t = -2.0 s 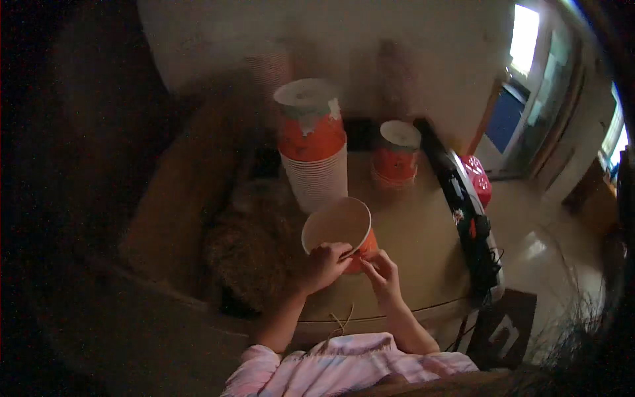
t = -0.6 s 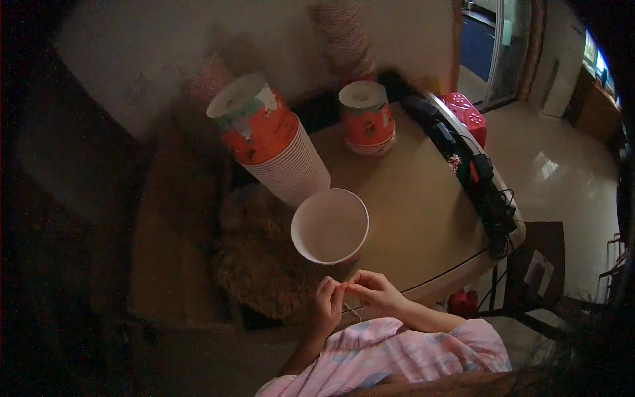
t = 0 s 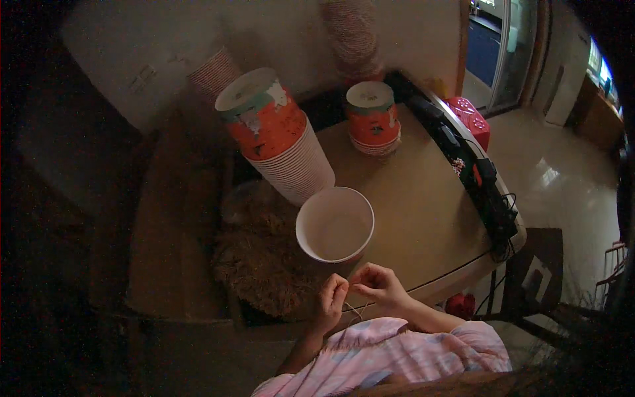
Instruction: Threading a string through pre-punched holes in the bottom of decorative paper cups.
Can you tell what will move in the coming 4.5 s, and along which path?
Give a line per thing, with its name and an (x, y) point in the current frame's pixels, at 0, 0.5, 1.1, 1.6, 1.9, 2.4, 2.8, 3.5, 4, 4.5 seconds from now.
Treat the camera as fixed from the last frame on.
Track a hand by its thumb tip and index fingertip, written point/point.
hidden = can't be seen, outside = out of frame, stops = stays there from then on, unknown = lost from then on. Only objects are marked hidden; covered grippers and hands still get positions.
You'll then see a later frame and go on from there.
piece of twine string: (350, 306) (351, 305) (362, 301) (370, 296) (372, 295) (378, 282) (375, 275) (363, 288) (367, 279) (364, 280)
left hand: (344, 285)/(344, 291) (346, 284)/(345, 282) (341, 260)/(345, 245) (348, 259)/(353, 245) (347, 261)/(353, 246) (353, 256)/(354, 246) (354, 249)/(354, 245) (360, 236)/(362, 236) (362, 232)/(370, 222) (370, 235)/(371, 228)
right hand: (353, 286)/(355, 283) (356, 283)/(356, 281) (355, 262)/(358, 261) (359, 253)/(358, 252) (359, 252)/(360, 253) (361, 250)/(359, 252) (366, 250)/(364, 252) (382, 231)/(364, 221) (369, 235)/(355, 216) (369, 228)/(366, 216)

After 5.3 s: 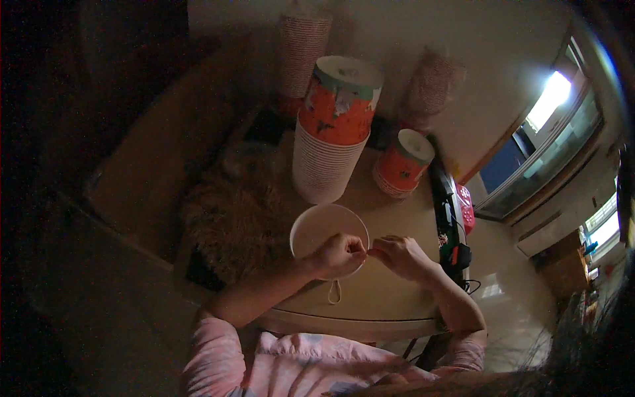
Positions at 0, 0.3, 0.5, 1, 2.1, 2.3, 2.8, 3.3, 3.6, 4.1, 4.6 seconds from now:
left hand: (368, 257)/(363, 257) (363, 255)/(360, 256) (359, 254)/(355, 256) (356, 243)/(348, 259) (362, 250)/(360, 251) (359, 263)/(359, 259) (356, 262)/(354, 259) (352, 257)/(350, 253) (351, 258)/(348, 255) (347, 257)/(344, 255) (336, 249)/(335, 248)
right hand: (375, 255)/(377, 250) (377, 246)/(381, 245) (373, 252)/(378, 250) (360, 263)/(360, 257) (360, 258)/(364, 257) (369, 254)/(366, 258) (362, 263)/(357, 258) (359, 262)/(356, 259) (359, 262)/(356, 260) (355, 261)/(355, 256) (350, 259)/(351, 254)

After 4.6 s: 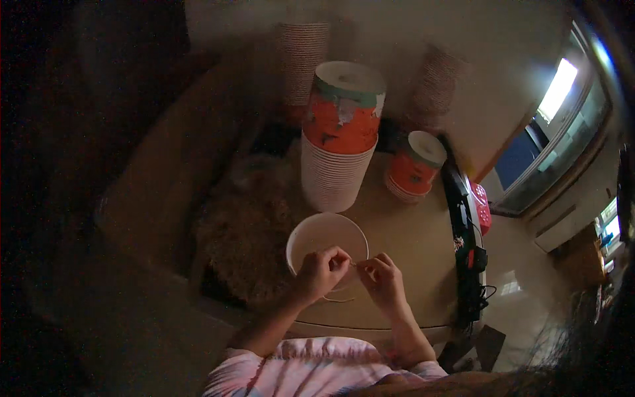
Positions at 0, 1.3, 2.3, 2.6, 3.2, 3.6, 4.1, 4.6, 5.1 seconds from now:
orange paper cup with white interior: (326, 249) (326, 249) (326, 249) (326, 249) (366, 239) (366, 233) (361, 234) stops
piece of twine string: (338, 300) (337, 301) (341, 302) (364, 265) (367, 231) (351, 255) (356, 246) (356, 239) (358, 240)
left hand: (346, 262)/(345, 260) (349, 266)/(347, 263) (356, 261)/(352, 260) (358, 268)/(357, 278) (336, 245)/(349, 239) (354, 240)/(368, 231) (356, 267)/(356, 264) (356, 262)/(361, 255) (362, 264)/(365, 257)
right hand: (361, 271)/(362, 265) (359, 270)/(360, 268) (362, 269)/(364, 266) (370, 267)/(374, 264) (399, 218)/(397, 215) (361, 271)/(353, 262) (425, 298)/(425, 289) (374, 275)/(371, 275) (375, 276)/(376, 273)

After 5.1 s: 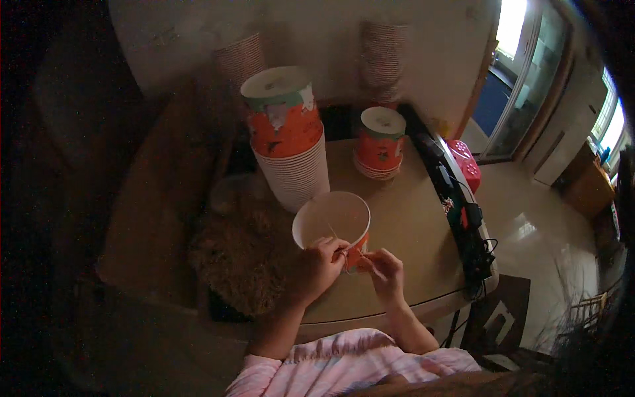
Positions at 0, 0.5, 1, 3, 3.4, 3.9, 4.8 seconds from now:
piece of twine string: (333, 232) (331, 228) (332, 229) (353, 246) (356, 240) (338, 260) (326, 272)
left hand: (343, 255)/(344, 247) (345, 256)/(346, 248) (349, 258)/(349, 247) (352, 247)/(351, 243) (353, 250)/(349, 243) (357, 278)/(355, 271) (344, 301)/(340, 300)
right hand: (361, 262)/(363, 259) (358, 262)/(357, 258) (359, 260)/(357, 256) (359, 247)/(361, 245) (365, 249)/(369, 244) (364, 270)/(367, 271) (349, 295)/(347, 296)

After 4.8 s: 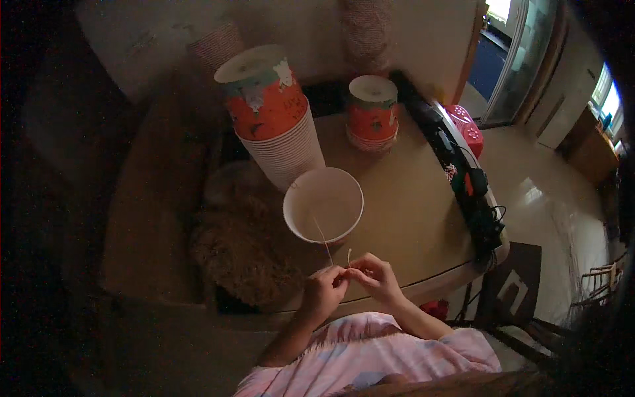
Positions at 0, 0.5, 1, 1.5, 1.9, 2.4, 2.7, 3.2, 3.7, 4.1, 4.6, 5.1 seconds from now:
orange paper cup with white interior: (323, 206) (323, 206) (323, 206) (323, 206) (323, 206) (330, 206) (331, 203) (338, 200) (334, 202) (334, 199) (325, 198) (334, 203)
piece of twine string: (326, 247) (332, 262) (321, 243) (320, 240) (319, 237) (318, 232) (321, 229) (353, 246) (346, 248) (342, 248) (349, 235) (361, 215)
left hand: (347, 276)/(343, 275) (359, 291)/(358, 289) (360, 276)/(360, 266) (350, 263)/(345, 268) (350, 261)/(344, 270) (351, 259)/(348, 260) (354, 255)/(352, 253) (351, 226)/(353, 220) (349, 225)/(352, 217) (349, 223)/(349, 218) (344, 236)/(344, 227) (331, 209)/(324, 201)
right hand: (352, 270)/(351, 271) (373, 262)/(370, 265) (365, 273)/(360, 275) (357, 274)/(358, 269) (357, 270)/(358, 267) (360, 260)/(359, 259) (362, 254)/(362, 254) (361, 237)/(364, 236) (360, 232)/(361, 230) (360, 229)/(363, 224) (362, 212)/(362, 207) (367, 214)/(366, 213)

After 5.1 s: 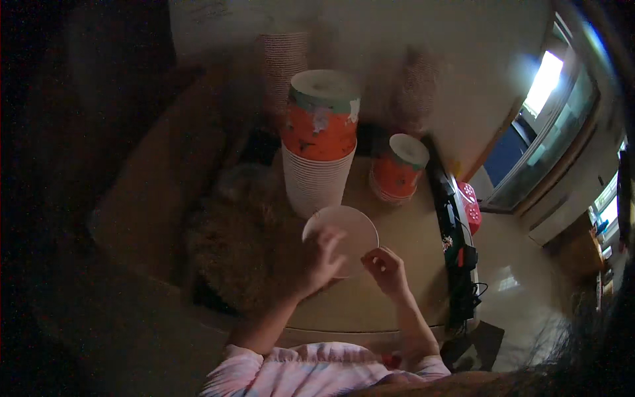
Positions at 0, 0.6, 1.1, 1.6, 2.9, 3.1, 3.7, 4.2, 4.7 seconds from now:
orange paper cup with white interior: (340, 241) (341, 241) (340, 265) (331, 264) stops
piece of twine string: (360, 260) (322, 248) (332, 272) (366, 278) (365, 269) (364, 275) stops
left hand: (338, 246)/(334, 236) (317, 275)/(323, 262) (307, 245)/(306, 236) (366, 287)/(362, 281) (365, 287)/(362, 267) (367, 286)/(361, 268) (357, 288)/(355, 282) (361, 282)/(357, 282) (357, 270)/(358, 278)
right hand: (366, 261)/(366, 260) (368, 262)/(369, 258) (371, 282)/(371, 279) (369, 284)/(369, 281) (374, 272)/(374, 270) (375, 276)/(374, 274) (372, 275)/(370, 275) stops

